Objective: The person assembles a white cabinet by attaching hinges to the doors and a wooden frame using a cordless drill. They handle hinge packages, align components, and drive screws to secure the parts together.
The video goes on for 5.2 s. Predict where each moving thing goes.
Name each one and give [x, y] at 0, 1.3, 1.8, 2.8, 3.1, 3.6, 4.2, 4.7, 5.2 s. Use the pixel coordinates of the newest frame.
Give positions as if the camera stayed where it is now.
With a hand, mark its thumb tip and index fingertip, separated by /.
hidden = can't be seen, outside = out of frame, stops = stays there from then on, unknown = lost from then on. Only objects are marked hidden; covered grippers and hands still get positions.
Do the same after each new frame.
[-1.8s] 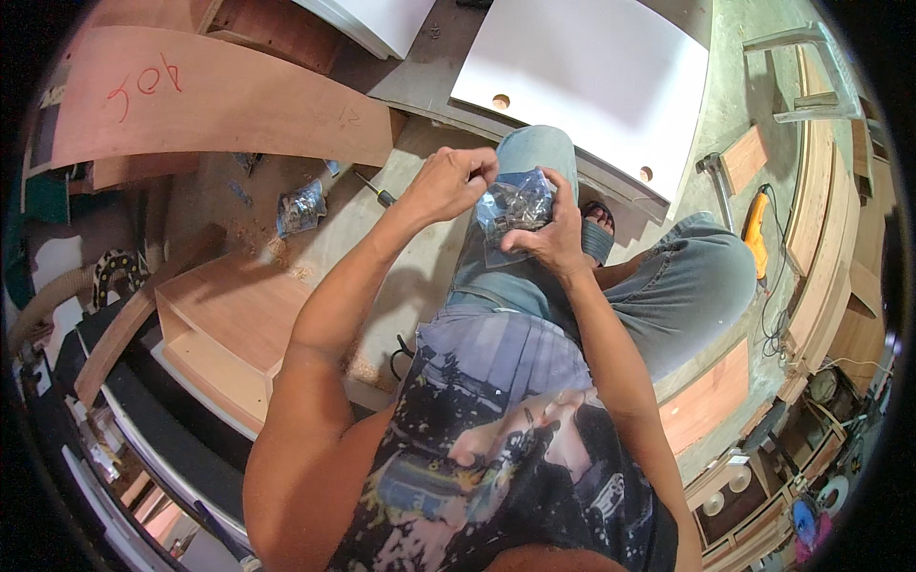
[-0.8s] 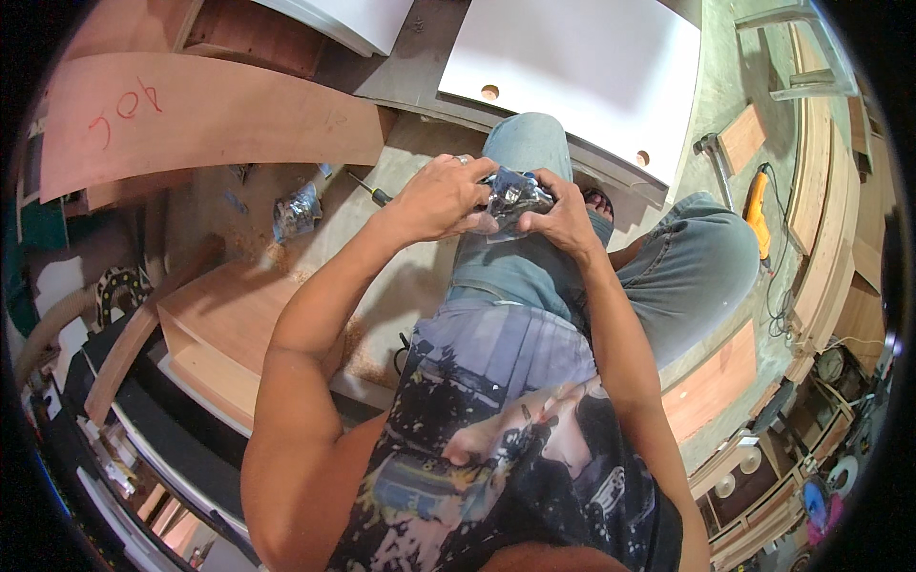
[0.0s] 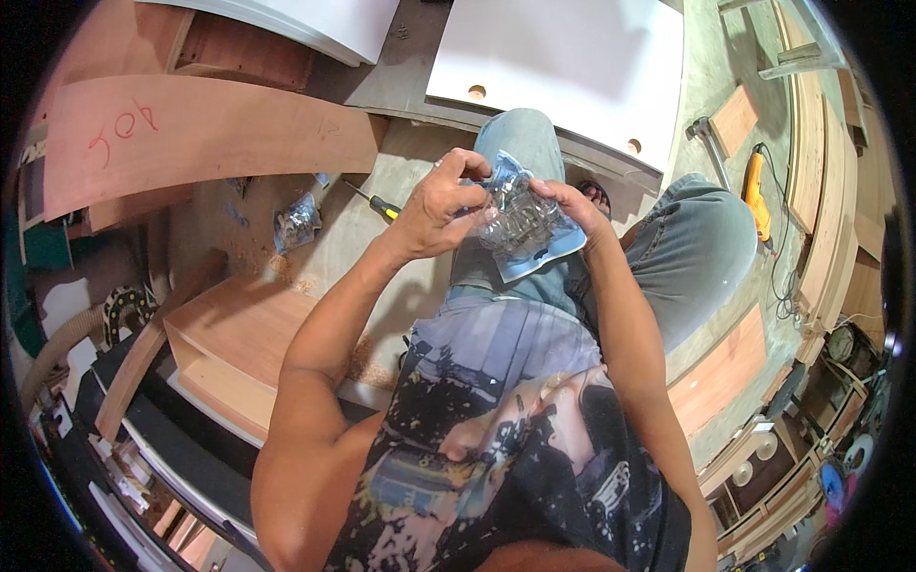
blue plastic hinge packet: [527, 222] [502, 207] [504, 195] [499, 207] [500, 208] [507, 193] [503, 182] stops
metal cabinet hinge: hidden [451, 143] [395, 82] [404, 81] stops
metal cabinet hinge: hidden hidden hidden hidden [490, 181] [501, 162] [424, 84] [379, 82] [371, 84]
left hand: [493, 216]/[484, 206] [413, 129]/[421, 114] [396, 98]/[382, 71] [460, 215]/[472, 194] [476, 195]/[491, 174] [474, 162]/[485, 146] [394, 84]/[400, 81] [367, 95]/[365, 94] [394, 99]/[387, 93]
right hand: [534, 180]/[508, 192] [524, 234]/[494, 199] [519, 213]/[499, 184] [519, 225]/[488, 191] [522, 224]/[488, 188] [525, 219]/[495, 164] [519, 212]/[497, 165] [513, 210]/[497, 171] [513, 206]/[496, 171]

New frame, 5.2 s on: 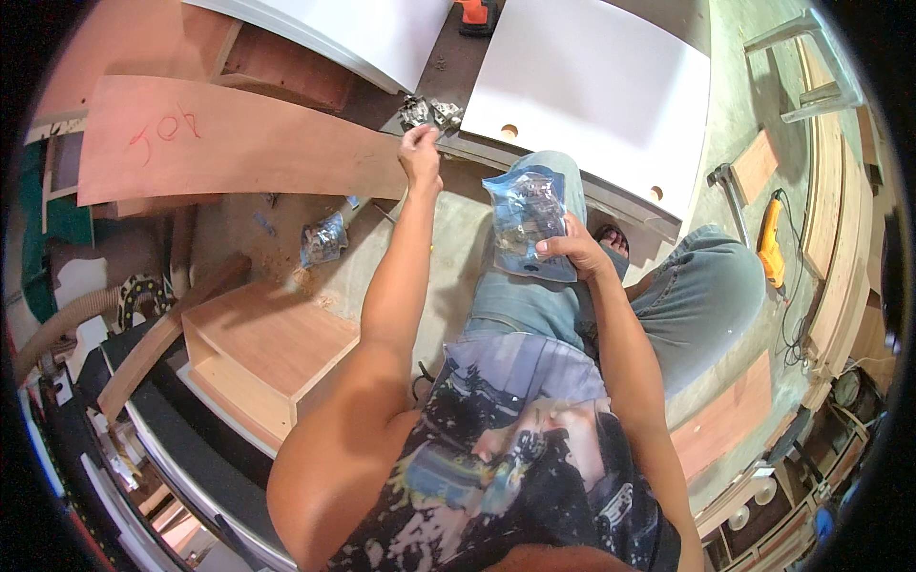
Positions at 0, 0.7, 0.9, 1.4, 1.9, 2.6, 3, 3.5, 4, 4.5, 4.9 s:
blue plastic hinge packet: [530, 222] [533, 236] [529, 229] [546, 213] [540, 220] [547, 208] [603, 174] [615, 192] [608, 212] [550, 223] [525, 217]
small clear bag of screws: hidden hidden [490, 129] [446, 59] stops
left hand: [434, 131]/[428, 124] [523, 232]/[524, 216] [486, 127]/[488, 128] [492, 144]/[489, 139] [465, 76]/[463, 69] [527, 162]/[542, 146] [630, 211]/[614, 147] [598, 125]/[621, 134] [589, 185]/[584, 150] [516, 202]/[516, 195] [479, 216]/[482, 216]
right hand: [540, 247]/[527, 211] [537, 255]/[521, 207] [537, 251]/[524, 212] [543, 224]/[548, 187] [538, 234]/[545, 196] [536, 239]/[547, 175] [578, 205]/[645, 157] [667, 222]/[652, 223] [668, 213]/[656, 215] [571, 235]/[571, 220] [573, 198]/[563, 198]

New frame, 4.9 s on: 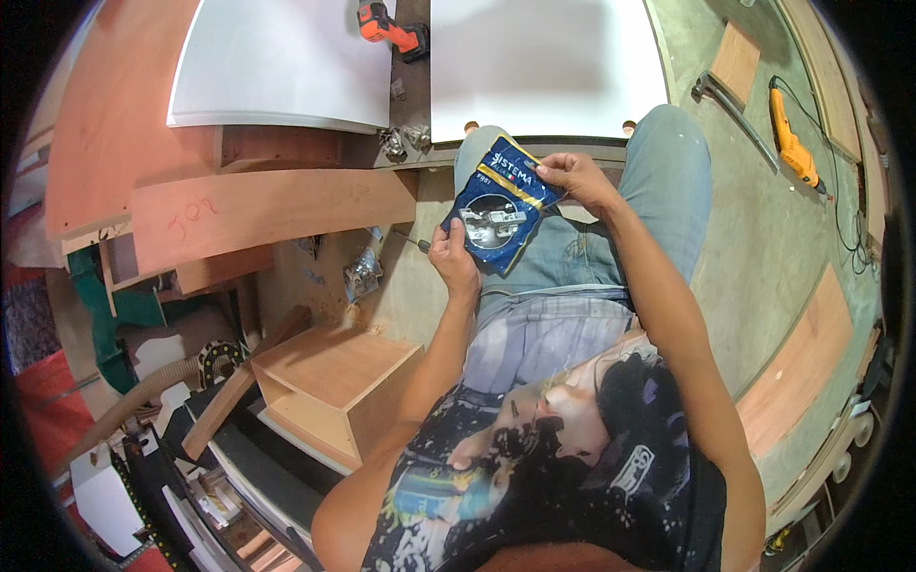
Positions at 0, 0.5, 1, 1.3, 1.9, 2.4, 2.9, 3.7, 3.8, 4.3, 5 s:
blue plastic hinge packet: [499, 204] [501, 194] [501, 177] [505, 175] [504, 186] [507, 184] [507, 186] [496, 201] [497, 202] [502, 189] [502, 182]
left hand: [457, 219]/[461, 217] [454, 219]/[457, 222] [515, 235]/[490, 209] [515, 235]/[493, 214] [477, 212]/[485, 225] [469, 211]/[489, 230] [470, 214]/[488, 227] stops
right hand: [537, 170]/[533, 173] [537, 153]/[536, 151] [541, 144]/[543, 142] [545, 140]/[545, 137] [541, 145]/[540, 143] [550, 135]/[547, 134] [553, 132]/[548, 128] [531, 153]/[536, 169] [528, 159]/[536, 170] [534, 155]/[539, 155] [537, 145]/[540, 147]

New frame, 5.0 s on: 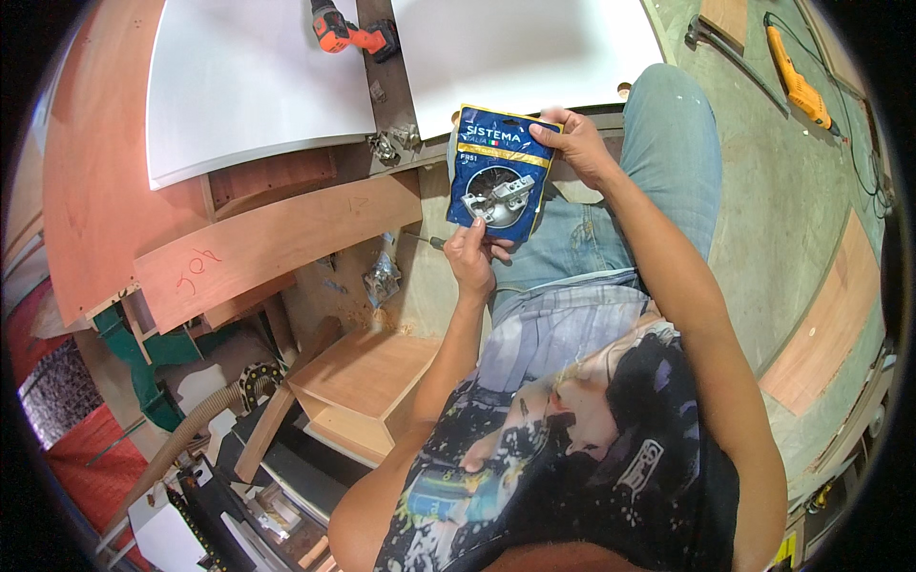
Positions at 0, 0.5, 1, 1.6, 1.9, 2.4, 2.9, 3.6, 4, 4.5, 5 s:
blue plastic hinge packet: [501, 173] [501, 171] [502, 172] [503, 173] [503, 173] [503, 173] [503, 173] [486, 184] stops
left hand: [477, 218]/[494, 225] [475, 217]/[493, 220] [477, 219]/[494, 219] [479, 218]/[494, 231] [479, 218]/[494, 232] [480, 218]/[494, 232] [479, 217]/[494, 227] [465, 221]/[478, 229] stops
right hand: [530, 127]/[534, 128] [531, 126]/[534, 126] [532, 125]/[535, 126] [533, 126]/[536, 125] [533, 127]/[536, 126] [533, 125]/[536, 125] [533, 126]/[535, 126] [583, 355]/[566, 341] [617, 516]/[606, 497] [640, 497]/[628, 467] [737, 305]/[714, 395]

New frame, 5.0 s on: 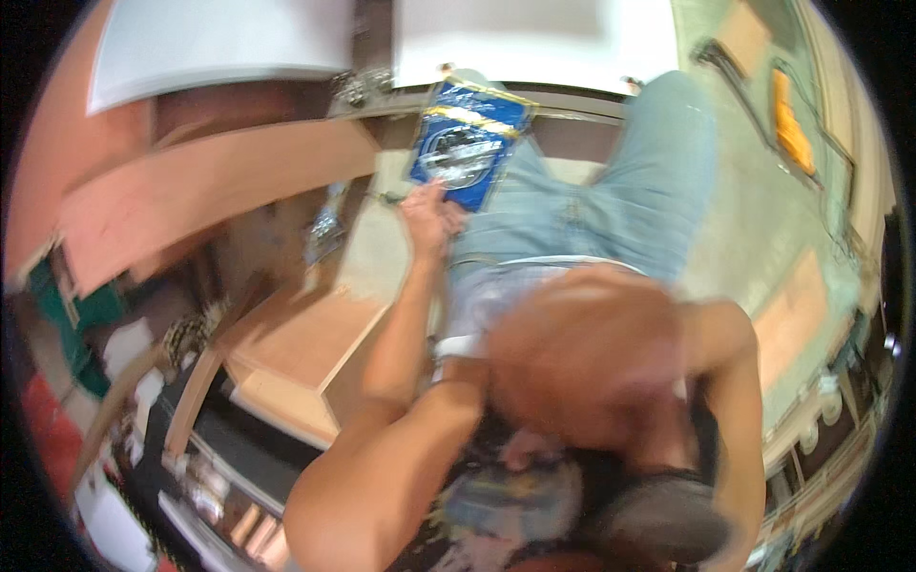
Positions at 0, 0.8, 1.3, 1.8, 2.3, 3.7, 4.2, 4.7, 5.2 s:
blue plastic hinge packet: [467, 140] [368, 243] [257, 221] stops
metal cabinet hinge: [376, 82] [376, 82] [376, 82] [376, 82] [380, 81] [580, 90] [589, 92] [556, 130] [532, 135]
metal cabinet hinge: [348, 89] [348, 89] [348, 89] [348, 89] [348, 89] [348, 89] [348, 89] [354, 85] [367, 97]
left hand: [439, 180]/[444, 193] [355, 249]/[366, 251] [254, 226]/[263, 222] [436, 142]/[436, 150] [391, 89]/[387, 85] [559, 94]/[555, 98] [561, 112]/[563, 102] [372, 83]/[345, 84] [375, 99]/[369, 98]
right hand: [761, 301]/[741, 387] [496, 464]/[521, 419] [665, 354]/[665, 330] [719, 186]/[693, 182] [729, 208]/[691, 191] [610, 73]/[576, 80] [620, 51]/[587, 63] [568, 109]/[560, 99] [528, 122]/[521, 108]

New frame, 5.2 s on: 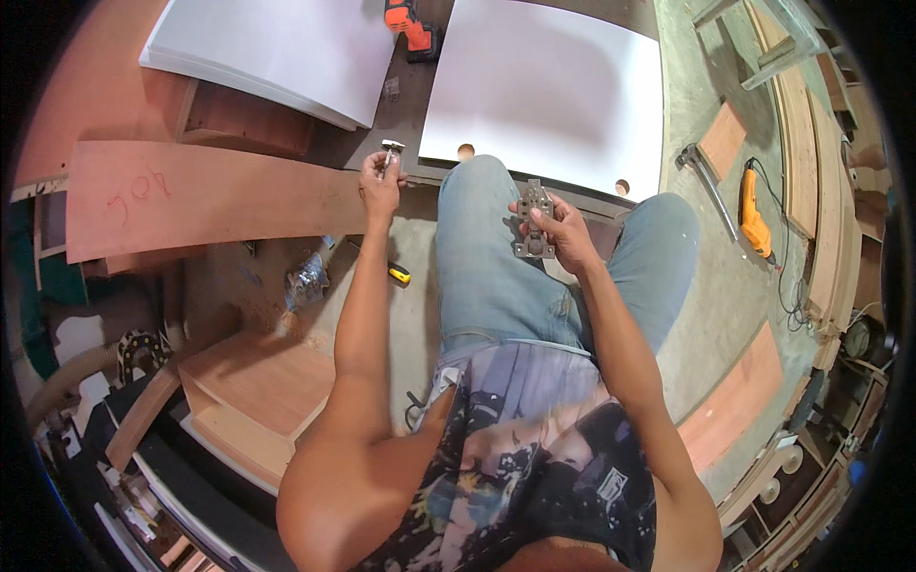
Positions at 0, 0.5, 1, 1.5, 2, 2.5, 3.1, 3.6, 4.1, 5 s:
metal cabinet hinge: [535, 222] [551, 217] [556, 242] [564, 235] [611, 213] [576, 202] [582, 179] [586, 164] stops
metal cabinet hinge: [389, 156] [496, 226] [513, 251] [524, 253] [568, 229] [524, 226] [490, 235] [506, 229] [553, 235] [552, 253]
left hand: [397, 159]/[391, 157] [496, 237]/[501, 217] [534, 262]/[527, 250] [524, 234]/[528, 231] [583, 228]/[575, 218] [529, 217]/[525, 216] [504, 246]/[488, 231] [538, 238]/[520, 223] [555, 244]/[543, 219] [550, 279]/[543, 233]
right hand: [533, 210]/[526, 197] [525, 237]/[525, 201] [529, 245]/[533, 222] [534, 233]/[538, 210] [596, 206]/[586, 197] [560, 185]/[554, 183] [559, 137]/[564, 131] [497, 189]/[506, 203] [548, 214]/[550, 218] [565, 194]/[550, 226]

